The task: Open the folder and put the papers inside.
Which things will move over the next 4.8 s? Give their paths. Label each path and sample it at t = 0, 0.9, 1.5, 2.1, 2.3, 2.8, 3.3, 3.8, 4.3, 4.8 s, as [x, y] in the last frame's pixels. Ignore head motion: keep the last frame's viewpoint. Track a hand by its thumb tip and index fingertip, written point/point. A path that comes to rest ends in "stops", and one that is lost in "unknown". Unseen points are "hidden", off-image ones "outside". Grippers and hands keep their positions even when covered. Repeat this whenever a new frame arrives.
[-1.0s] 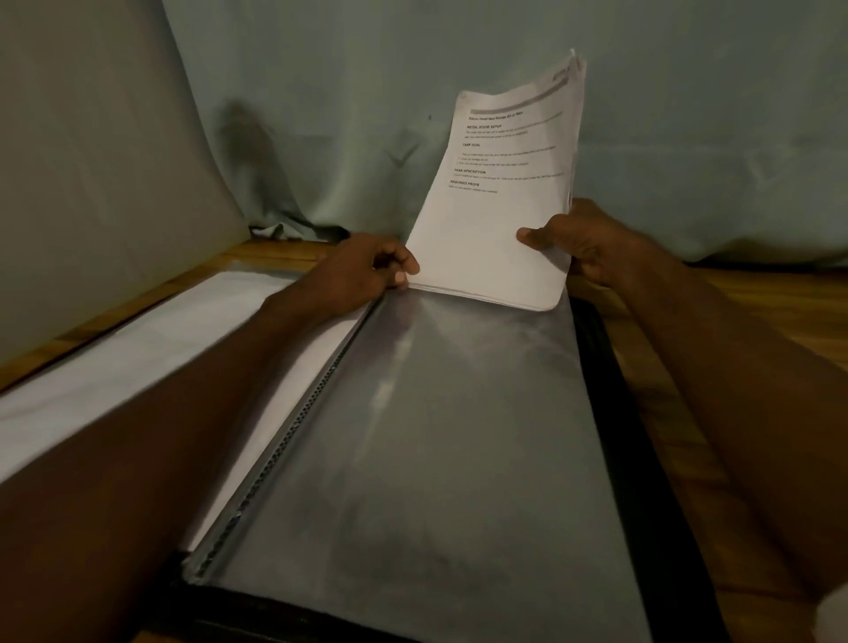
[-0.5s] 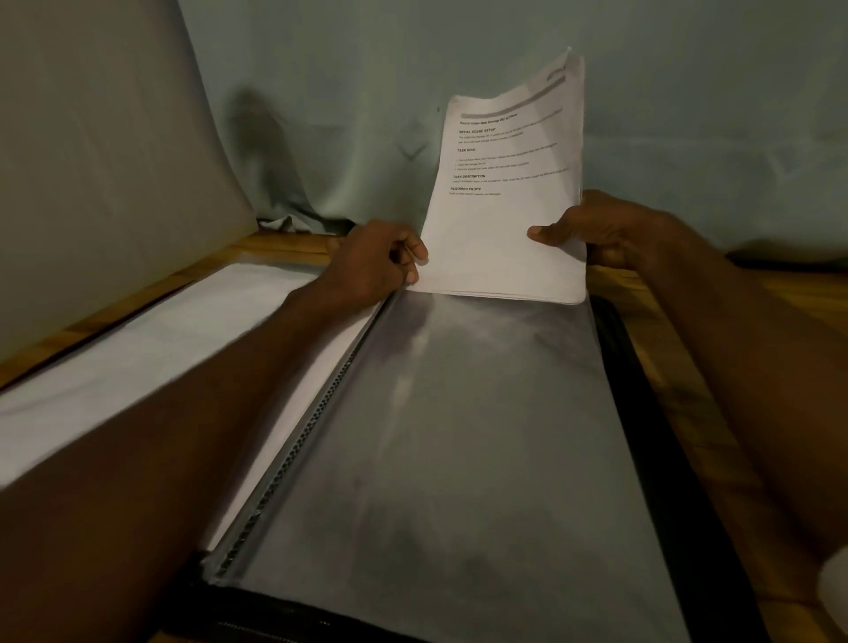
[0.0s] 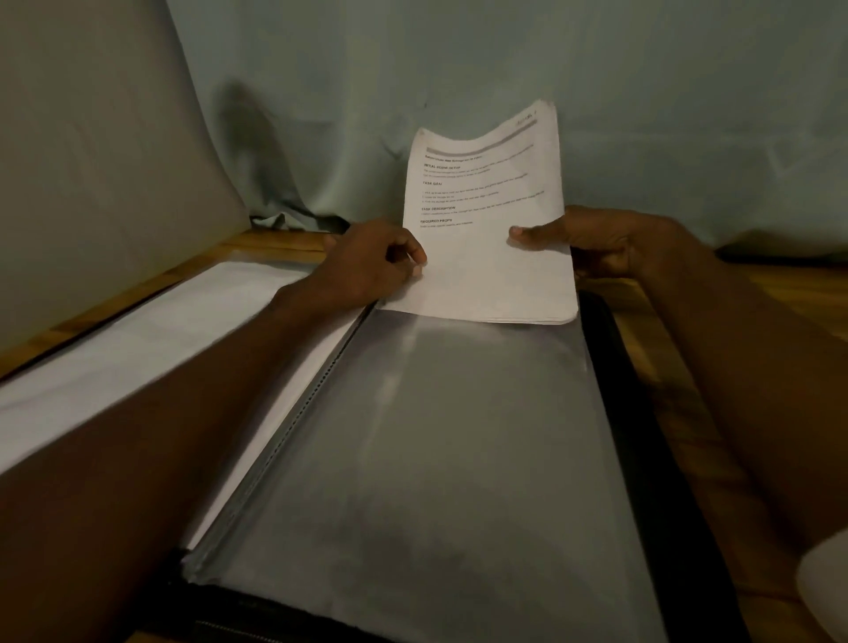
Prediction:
white printed papers: [485, 228] [508, 253] [493, 283] [479, 332] [472, 367] [456, 406] [447, 412] [458, 480] stops
black document folder: [331, 437] [331, 437] [331, 437] [331, 437] [331, 437] [331, 437] [331, 437] [331, 437] [331, 437] [266, 472]
left hand: [414, 269]/[423, 260] [483, 279]/[476, 279] [472, 270]/[474, 267] [466, 266]/[468, 264] [467, 268]/[472, 264] [469, 270]/[470, 266] [453, 272]/[464, 269] [458, 281]/[462, 274] [89, 384]/[4, 383] outside
right hand: [515, 242]/[501, 231] [525, 233]/[517, 225] [529, 249]/[529, 211] [531, 262]/[503, 248] [518, 258]/[501, 266] [510, 282]/[501, 290] [500, 261]/[504, 266] [489, 309]/[494, 297] [374, 324]/[389, 326] [181, 462]/[224, 396]

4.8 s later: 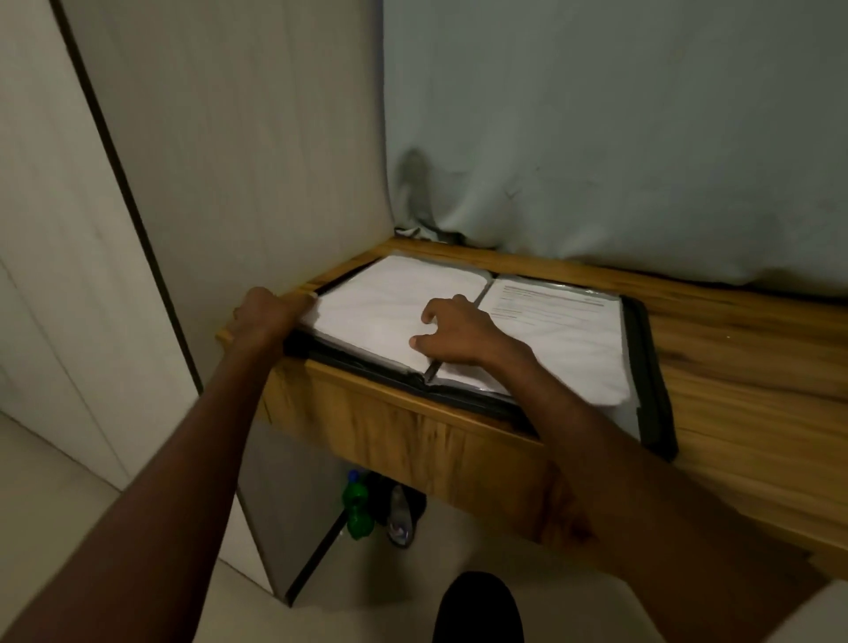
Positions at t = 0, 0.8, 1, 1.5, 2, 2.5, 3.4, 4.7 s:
black document folder: [464, 338] [591, 310] [590, 327] [541, 334] [537, 335] [403, 302] [350, 289] [350, 289]
grey and blue stapler: outside outside outside outside outside outside outside [471, 310]
left hand: [320, 293]/[283, 312] [622, 193]/[637, 225] [603, 316]/[567, 315] [530, 331]/[527, 311] [546, 339]/[520, 307] [383, 298]/[369, 276] [577, 308]/[582, 298] [402, 301]/[394, 294]
right hand: [411, 341]/[422, 319] [679, 176]/[611, 222] [670, 309]/[661, 312] [587, 321]/[588, 294] [570, 318]/[592, 309] [438, 299]/[445, 293] [724, 306]/[738, 274] [465, 308]/[476, 293]

